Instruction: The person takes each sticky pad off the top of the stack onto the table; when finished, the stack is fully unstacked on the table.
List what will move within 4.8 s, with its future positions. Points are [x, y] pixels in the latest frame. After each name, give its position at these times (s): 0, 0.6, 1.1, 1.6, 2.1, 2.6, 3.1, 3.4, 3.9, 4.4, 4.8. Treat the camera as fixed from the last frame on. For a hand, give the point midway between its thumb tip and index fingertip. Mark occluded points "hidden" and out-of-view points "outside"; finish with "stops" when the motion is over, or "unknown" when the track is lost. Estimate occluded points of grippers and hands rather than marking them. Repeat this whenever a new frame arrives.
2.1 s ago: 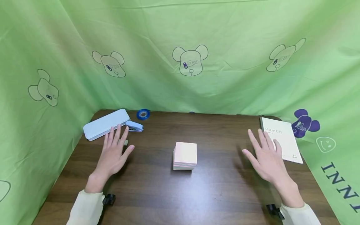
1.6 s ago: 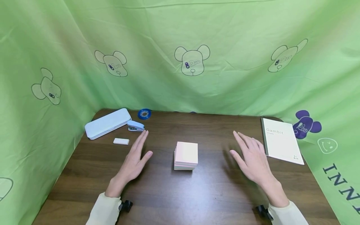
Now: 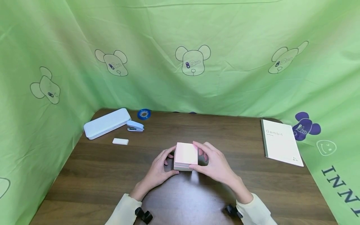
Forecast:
pink sticky pad: [186, 154] [187, 154] [199, 139] [206, 127] [208, 125] stops
right hand: [193, 156] [193, 157] [205, 142] [212, 129] [213, 127] [215, 126] [216, 126] [217, 127] [212, 137] [194, 155] [191, 158]

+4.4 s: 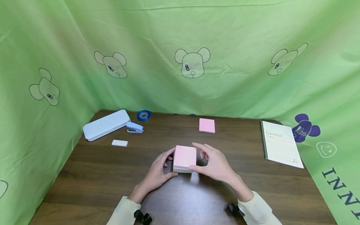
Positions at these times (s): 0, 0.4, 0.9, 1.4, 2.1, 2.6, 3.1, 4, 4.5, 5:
pink sticky pad: [185, 156] [185, 156] [187, 155] [201, 144] [221, 134] [226, 132] [224, 128] stops
right hand: [193, 157] [191, 160] [193, 159] [206, 147] [226, 136] [231, 134] [231, 130] [231, 129] [223, 139] [205, 151]

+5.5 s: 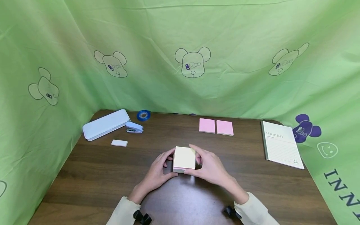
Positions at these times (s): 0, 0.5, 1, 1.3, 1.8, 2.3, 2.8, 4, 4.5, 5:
pale yellow sticky pad: [184, 157] [185, 158] [195, 152] [211, 146] [233, 140] [244, 136] [243, 135] [243, 129] stops
right hand: [190, 159] [188, 161] [198, 156] [215, 149] [236, 143] [248, 140] [248, 138] [245, 132] [231, 137] [212, 148]

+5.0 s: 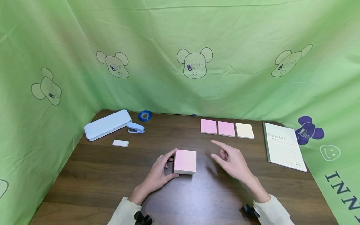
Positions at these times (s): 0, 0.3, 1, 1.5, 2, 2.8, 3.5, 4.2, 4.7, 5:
pink sticky pad: [186, 161] [186, 161] [185, 160] [197, 151] [211, 146] stops
pink sticky pad: hidden hidden hidden [185, 161] [185, 161] [185, 161] [185, 161] [185, 161] [185, 160] [191, 157]
right hand: [214, 149] [204, 156] [190, 163] [201, 153] [215, 147] [216, 145] [211, 149] [191, 163] [190, 164] [195, 160]

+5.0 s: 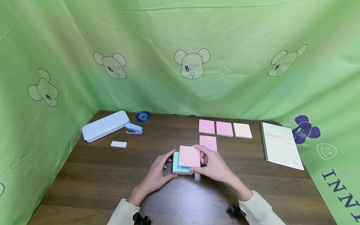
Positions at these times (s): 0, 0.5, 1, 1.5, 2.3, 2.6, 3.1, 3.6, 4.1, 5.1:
pink sticky pad: [190, 157] [212, 150] [226, 147] stops
turquoise sticky pad: [179, 164] [179, 164] [179, 164] [179, 164] [179, 164] [179, 164] [179, 164] [179, 164] [183, 163] [217, 155]
right hand: [193, 160] [216, 152] [231, 148] [233, 148] [232, 146] [226, 147] [203, 157] [188, 165] [187, 166] [221, 158]

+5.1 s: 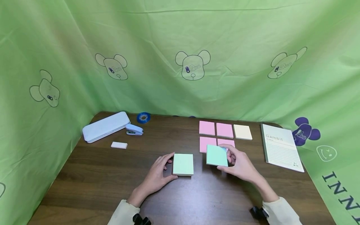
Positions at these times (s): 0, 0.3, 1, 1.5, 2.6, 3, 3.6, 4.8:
turquoise sticky pad: [217, 156] [231, 154] [247, 150] stops
light green sticky pad: [183, 164] [183, 164] [183, 164] [183, 164] [183, 164] [183, 164] [183, 164] [210, 165]
right hand: [221, 159] [235, 157] [253, 152] [253, 152] [220, 156] [203, 162] [188, 165] [215, 168]

